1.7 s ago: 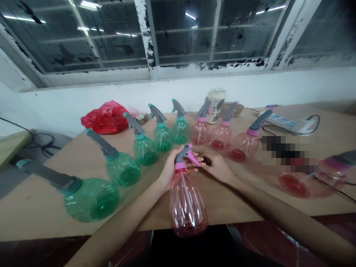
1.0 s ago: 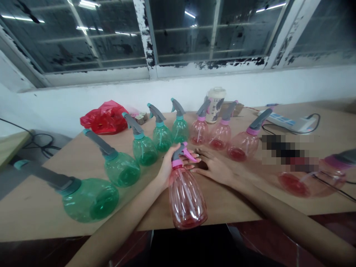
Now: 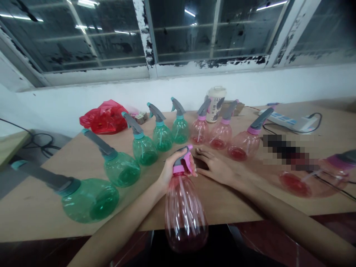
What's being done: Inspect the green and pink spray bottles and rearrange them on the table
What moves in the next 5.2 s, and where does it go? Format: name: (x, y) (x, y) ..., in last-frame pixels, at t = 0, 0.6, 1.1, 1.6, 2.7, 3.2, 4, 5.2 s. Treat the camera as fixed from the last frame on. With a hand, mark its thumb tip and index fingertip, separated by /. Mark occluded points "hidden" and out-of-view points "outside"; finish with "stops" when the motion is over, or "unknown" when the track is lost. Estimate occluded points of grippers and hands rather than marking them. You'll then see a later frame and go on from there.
pink spray bottle: (185, 203) (187, 193) (186, 194) (187, 190) (227, 164) (267, 158) (283, 146) (274, 155)
pink spray bottle: (317, 176) (317, 176) (317, 176) (317, 176) hidden (341, 183) (341, 198) (185, 172)
left hand: (187, 149)/(194, 162) (181, 146)/(194, 152) (182, 147)/(193, 153) (183, 143)/(195, 149) (238, 180)/(225, 153) (279, 177)/(258, 149) (301, 165)/(270, 141) (190, 150)/(192, 142)

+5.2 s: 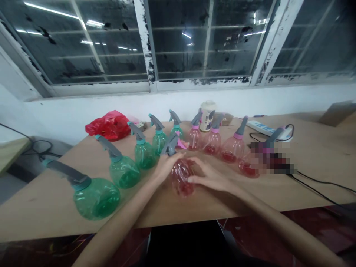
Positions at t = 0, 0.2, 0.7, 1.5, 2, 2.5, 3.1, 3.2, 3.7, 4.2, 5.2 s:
pink spray bottle: (180, 171) (177, 173) (181, 184) (181, 186) (182, 187) (182, 194) (183, 192) (184, 191) (182, 199) (183, 196) (180, 198)
left hand: (184, 153)/(186, 147) (176, 153)/(181, 144) (180, 150)/(186, 151) (175, 148)/(188, 154) (175, 149)/(188, 154) (179, 150)/(186, 162) (177, 150)/(191, 157) (177, 151)/(191, 157) (181, 153)/(191, 162) (181, 153)/(195, 161) (182, 154)/(193, 164)
right hand: (186, 179)/(183, 162) (196, 159)/(195, 160) (194, 165)/(193, 161) (198, 162)/(196, 161) stops

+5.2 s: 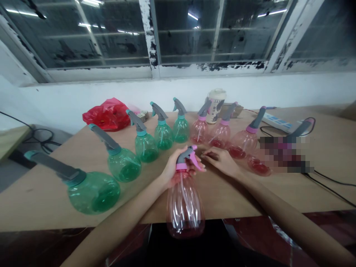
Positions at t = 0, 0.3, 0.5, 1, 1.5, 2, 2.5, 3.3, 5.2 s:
pink spray bottle: (185, 198) (188, 193) (189, 193) (188, 194) (190, 193) (187, 184) (193, 185) (283, 191) (307, 180)
green spray bottle: (87, 189) (87, 189) (87, 189) (87, 189) (87, 189) (87, 189) (87, 189) (87, 189) (86, 210)
left hand: (187, 147)/(199, 160) (184, 146)/(199, 154) (184, 146)/(199, 154) (184, 146)/(199, 154) (183, 147)/(192, 156) (178, 141)/(190, 146) (185, 141)/(196, 147) (278, 198)/(260, 153) (114, 216)/(82, 202)
right hand: (204, 157)/(203, 157) (205, 156)/(203, 156) (205, 156)/(204, 156) (206, 156)/(204, 157) (205, 156)/(204, 157) (210, 159)/(208, 158) (206, 190)/(203, 171) (266, 202)/(277, 177) (249, 214)/(259, 200)

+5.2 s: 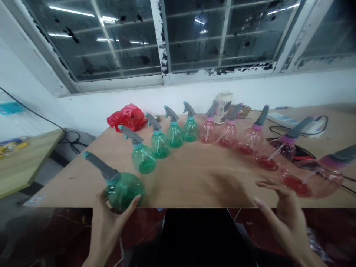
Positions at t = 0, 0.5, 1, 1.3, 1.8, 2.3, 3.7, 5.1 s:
green spray bottle: (121, 188) (197, 177) (218, 156) (219, 158) (224, 165) (221, 166) (225, 172) (222, 171)
left hand: (139, 196)/(114, 185) (204, 195)/(184, 170) (225, 174)/(209, 153) (203, 157)/(204, 154) (191, 146)/(194, 153) (194, 150)/(194, 154) (200, 162)/(196, 152) (202, 163)/(197, 153)
right hand: (254, 199)/(263, 188) (198, 189)/(201, 154) (213, 137)/(209, 129) (213, 142)/(206, 132) (215, 136)/(213, 140) (214, 135)/(208, 137) (213, 140)/(209, 143) (214, 137)/(211, 141)

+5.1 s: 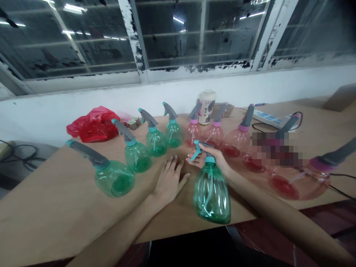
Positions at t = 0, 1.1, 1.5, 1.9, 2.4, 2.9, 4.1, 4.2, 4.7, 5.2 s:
green spray bottle: (211, 187) (210, 188) (208, 186) (206, 185) (207, 186) (211, 191) (60, 234) (59, 233) (70, 222) (71, 213)
green spray bottle: (111, 174) (111, 174) (111, 174) (111, 174) (111, 174) (111, 174) (111, 174) (111, 174) (110, 181) (145, 192)
left hand: (188, 175)/(183, 162) (188, 175)/(183, 162) (188, 175)/(183, 162) (188, 175)/(183, 162) (187, 175)/(183, 162) (187, 175)/(183, 163) (96, 235)/(62, 222) (93, 234)/(61, 220) (87, 237)/(54, 220) (87, 247)/(32, 239)
right hand: (200, 146)/(196, 150) (199, 145)/(194, 150) (201, 144)/(195, 149) (200, 144)/(193, 149) (199, 145)/(193, 149) (198, 146)/(195, 152) outside/(9, 220) outside/(22, 215) (92, 188)/(112, 168) (130, 205)/(144, 175)

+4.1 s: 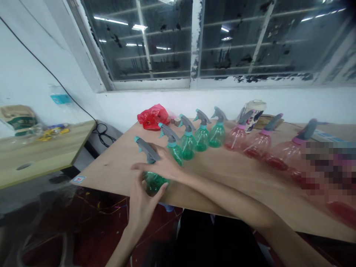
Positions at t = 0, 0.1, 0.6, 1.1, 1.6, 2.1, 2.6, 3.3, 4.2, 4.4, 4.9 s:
green spray bottle: (154, 174) (155, 172) (154, 170) (154, 165) stops
green spray bottle: (174, 151) (174, 151) (172, 154) (202, 167) (245, 179) (253, 168) (252, 171) (256, 182) (260, 179) (256, 179) (254, 180)
left hand: (164, 185)/(145, 170) (163, 184)/(145, 169) (161, 184)/(144, 167) (162, 189)/(137, 172) (254, 203)/(231, 168) (248, 173)/(240, 163) (221, 149)/(225, 159) (222, 151)/(225, 165) (224, 151)/(227, 162) (224, 151)/(227, 162) (228, 154)/(231, 164)
right hand: (134, 171)/(138, 155) (146, 176)/(147, 153) (166, 154)/(174, 146) (196, 170)/(201, 155) (244, 175)/(244, 160) (252, 144)/(248, 136) (250, 136)/(244, 138) (245, 142)/(235, 144) (256, 134)/(243, 143) (253, 135)/(239, 142) (251, 136)/(236, 141)

